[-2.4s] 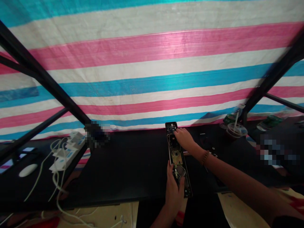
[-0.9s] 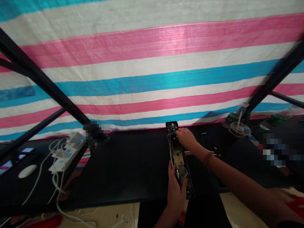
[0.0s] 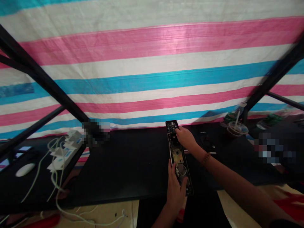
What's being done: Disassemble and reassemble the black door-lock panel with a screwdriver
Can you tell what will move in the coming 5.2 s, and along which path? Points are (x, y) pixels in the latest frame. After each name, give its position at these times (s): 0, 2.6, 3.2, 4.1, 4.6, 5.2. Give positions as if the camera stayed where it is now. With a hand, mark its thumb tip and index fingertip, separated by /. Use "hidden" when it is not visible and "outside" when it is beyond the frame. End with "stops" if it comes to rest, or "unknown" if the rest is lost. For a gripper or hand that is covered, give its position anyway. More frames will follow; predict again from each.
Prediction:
black metal back plate: hidden (188, 162) (187, 159) (180, 155) stops
left hand: (182, 176)/(175, 163) (178, 145)/(177, 146) (169, 152)/(165, 141) (177, 165)/(176, 157) (172, 158)/(169, 150) (175, 158)/(168, 149)
right hand: (178, 134)/(176, 132) (218, 213)/(216, 183) (203, 196)/(205, 173) (188, 184)/(190, 168) (184, 179)/(188, 164) (182, 176)/(184, 159)

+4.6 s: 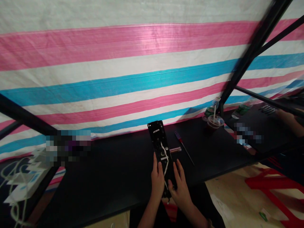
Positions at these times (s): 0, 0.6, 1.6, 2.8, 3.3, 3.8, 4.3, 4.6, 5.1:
screwdriver with red and purple handle: (184, 146) (184, 146) (186, 145) (193, 165) (193, 165) (196, 165) (197, 168) (194, 168) (197, 167)
left hand: (158, 161)/(155, 153) (161, 160)/(154, 152) (140, 169)/(142, 167) (139, 167)/(141, 164) (142, 164)/(144, 163) (138, 168)/(142, 163) (143, 168)/(145, 167) (143, 166)/(145, 167) (159, 176)/(157, 177)
right hand: (171, 180)/(174, 164) (169, 177)/(169, 160) (183, 144)/(186, 149) (188, 169)/(186, 169) (188, 169)/(185, 170) (187, 167)/(184, 167) (189, 169)/(186, 168) (187, 169)/(183, 169) (189, 170)/(186, 169)

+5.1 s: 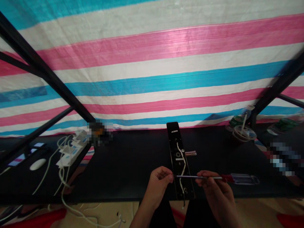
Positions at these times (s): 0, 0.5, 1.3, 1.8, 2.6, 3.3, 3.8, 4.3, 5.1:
screwdriver with red and purple handle: (220, 178) (228, 184) (239, 195) (236, 193) (192, 118) (182, 113) (184, 114) (180, 111) (183, 113)
small screw: (172, 175) (177, 178) (179, 179) (176, 172) hidden hidden hidden hidden hidden
left hand: (174, 176)/(171, 176) (177, 177)/(172, 178) (178, 177)/(174, 180) (173, 168)/(173, 171) (175, 162)/(170, 153) stops
right hand: (208, 179)/(204, 177) (212, 184)/(205, 184) (215, 190)/(210, 189) (213, 187)/(207, 184) (184, 119)/(182, 121) (177, 115)/(176, 115) (177, 116)/(177, 116) (176, 115)/(176, 114) (177, 116)/(177, 116)

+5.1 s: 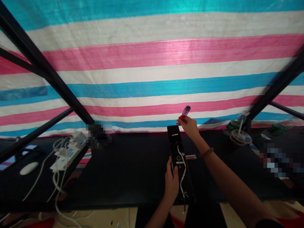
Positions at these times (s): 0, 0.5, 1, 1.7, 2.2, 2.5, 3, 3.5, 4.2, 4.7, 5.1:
screwdriver with red and purple handle: (183, 117) (194, 125) (229, 172) (215, 176) (217, 178) (218, 178) (226, 181) (199, 151) (186, 142) (176, 135) (176, 135)
small screw: hidden hidden hidden hidden (174, 173) (175, 174) (177, 181) (175, 144) hidden hidden hidden
left hand: (175, 166)/(171, 157) (172, 167)/(170, 158) (152, 170)/(154, 169) (151, 168)/(153, 168) (173, 173)/(172, 173) (175, 176)/(173, 176) (177, 181)/(173, 180) (176, 168)/(171, 160) (175, 173)/(171, 162) stops
right hand: (178, 119)/(178, 120) (187, 124)/(185, 125) (218, 166)/(213, 166) (207, 173)/(200, 174) (208, 176)/(200, 176) (209, 175)/(201, 175) (210, 179)/(203, 180) (189, 148)/(183, 150) (178, 142)/(175, 143) (172, 138)/(171, 140) (171, 138)/(171, 140)

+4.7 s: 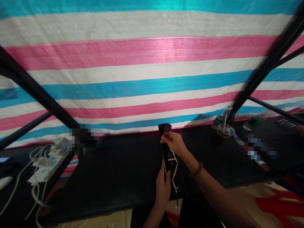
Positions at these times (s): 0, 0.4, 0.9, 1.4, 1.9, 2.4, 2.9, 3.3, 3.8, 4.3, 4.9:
screwdriver with red and purple handle: (166, 134) (166, 133) (170, 134) (166, 132) (182, 162) (211, 161) (196, 152) stops
left hand: (168, 171)/(164, 161) (168, 171)/(164, 161) (168, 171)/(164, 161) (168, 171)/(164, 161) (167, 167)/(162, 156) (164, 151)/(164, 142) (166, 166)/(163, 157) (164, 159)/(163, 155) (166, 160)/(165, 155) (170, 163)/(166, 154) (167, 161)/(166, 155)
right hand: (162, 137)/(162, 138) (162, 137)/(162, 138) (162, 137)/(163, 136) (163, 137)/(162, 136) (170, 149)/(171, 151) (197, 153)/(195, 161) (195, 153)/(195, 154) (176, 154)/(176, 147) (177, 158)/(174, 152) (177, 159)/(175, 153) (177, 161)/(177, 150)

